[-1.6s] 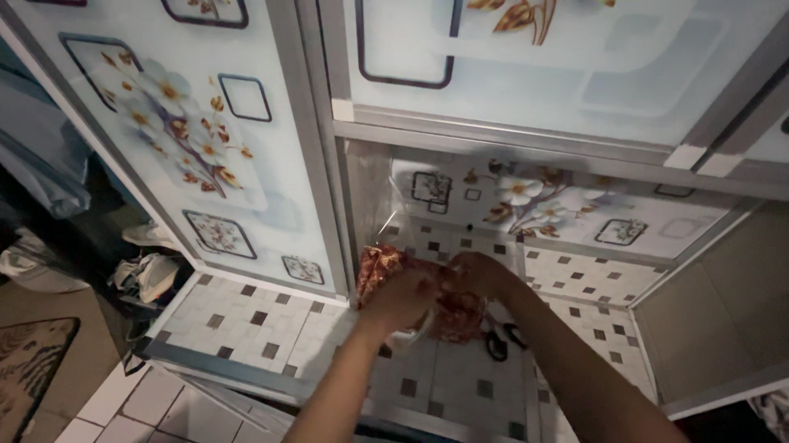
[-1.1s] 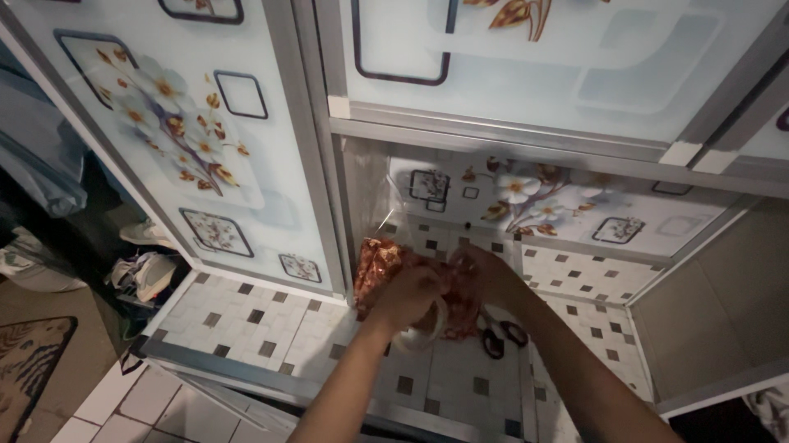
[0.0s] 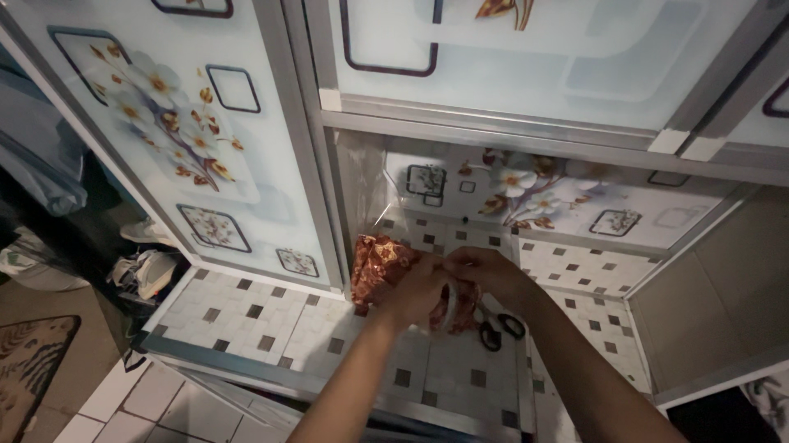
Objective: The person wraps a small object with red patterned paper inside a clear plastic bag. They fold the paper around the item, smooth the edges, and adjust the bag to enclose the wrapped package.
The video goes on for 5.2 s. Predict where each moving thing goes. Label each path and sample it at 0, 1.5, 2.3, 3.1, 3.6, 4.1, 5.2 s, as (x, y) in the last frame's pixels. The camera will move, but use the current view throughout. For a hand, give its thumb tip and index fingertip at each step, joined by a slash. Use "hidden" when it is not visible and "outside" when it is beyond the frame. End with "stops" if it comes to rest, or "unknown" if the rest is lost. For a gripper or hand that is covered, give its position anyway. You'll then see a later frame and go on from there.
roll of clear tape: (444, 305) hidden hidden (416, 353) (424, 348) (420, 348) (414, 350)
left hand: (444, 275)/(450, 276) (441, 296)/(446, 296) (436, 299)/(437, 299) (434, 293)/(427, 296) (434, 289)/(437, 298) (430, 293)/(427, 310) (424, 304)/(429, 312)
right hand: (451, 267)/(446, 268) (454, 255)/(456, 254) (445, 256)/(446, 256) (440, 267)/(449, 259) (432, 267)/(441, 256) (428, 284)/(437, 254) (497, 330)/(501, 311)

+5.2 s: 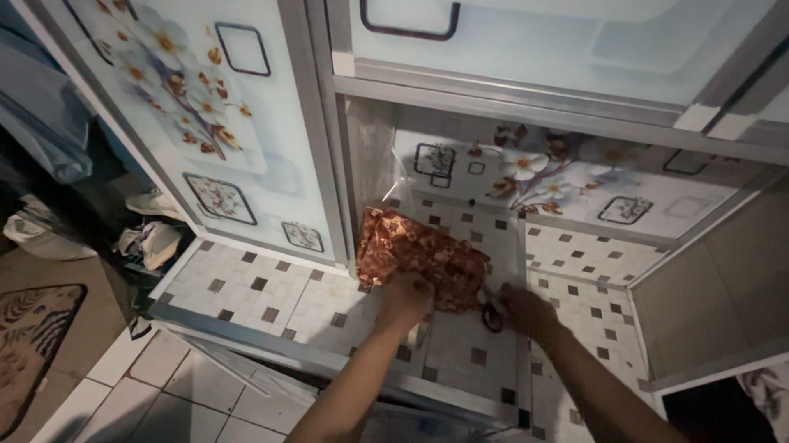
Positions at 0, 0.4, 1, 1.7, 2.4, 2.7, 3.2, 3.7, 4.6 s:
red patterned paper package: (422, 257) (422, 257) (422, 257) (422, 257) (426, 250) (427, 246) (427, 250) (418, 247) (433, 290)
roll of clear tape: (417, 327) (414, 332) (414, 338) (405, 332) (377, 314) (388, 290) (383, 306) (366, 312) (369, 313)
black-handled scissors: (496, 309) (503, 321) (480, 321) (454, 305) (497, 287) (509, 282) (494, 264) stops
left hand: (428, 282)/(433, 291) (426, 283)/(430, 295) (424, 288)/(429, 295) (423, 301)/(420, 295) (392, 278)/(392, 276) (403, 258)/(400, 260) (393, 254)/(399, 262) (380, 273)/(381, 278) (374, 276)/(377, 281)
right hand: (500, 312)/(504, 293) (497, 323)/(508, 326) (480, 320)/(475, 334) (467, 311)/(464, 323) (476, 249)/(491, 234) (510, 290)/(533, 283) (458, 246)/(494, 227) (456, 262)/(487, 228) (496, 296)/(501, 240)

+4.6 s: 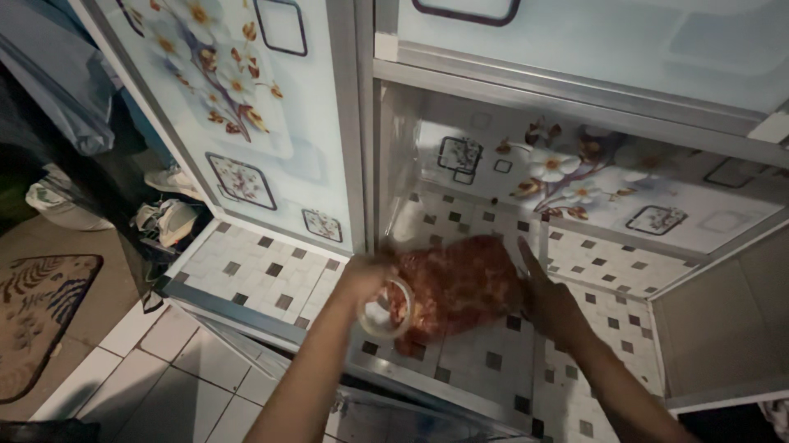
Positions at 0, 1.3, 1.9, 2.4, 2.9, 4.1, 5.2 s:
red patterned paper package: (454, 289) (452, 265) (444, 265) (433, 281) hidden (470, 291) (463, 289)
roll of clear tape: (385, 308) (385, 278) (401, 280) hidden hidden (446, 254) (417, 276)
left hand: (392, 270)/(395, 275) (393, 255)/(399, 253) (403, 252)/(410, 256) (442, 278)/(442, 269) (454, 273)/(454, 267) (460, 211)/(460, 195) (429, 224)/(431, 223)
right hand: (518, 299)/(528, 241) (492, 273)/(508, 248) (456, 286)/(480, 251) (430, 267)/(428, 270) (424, 232)/(406, 239) (464, 236)/(464, 222) (483, 266)/(479, 262)

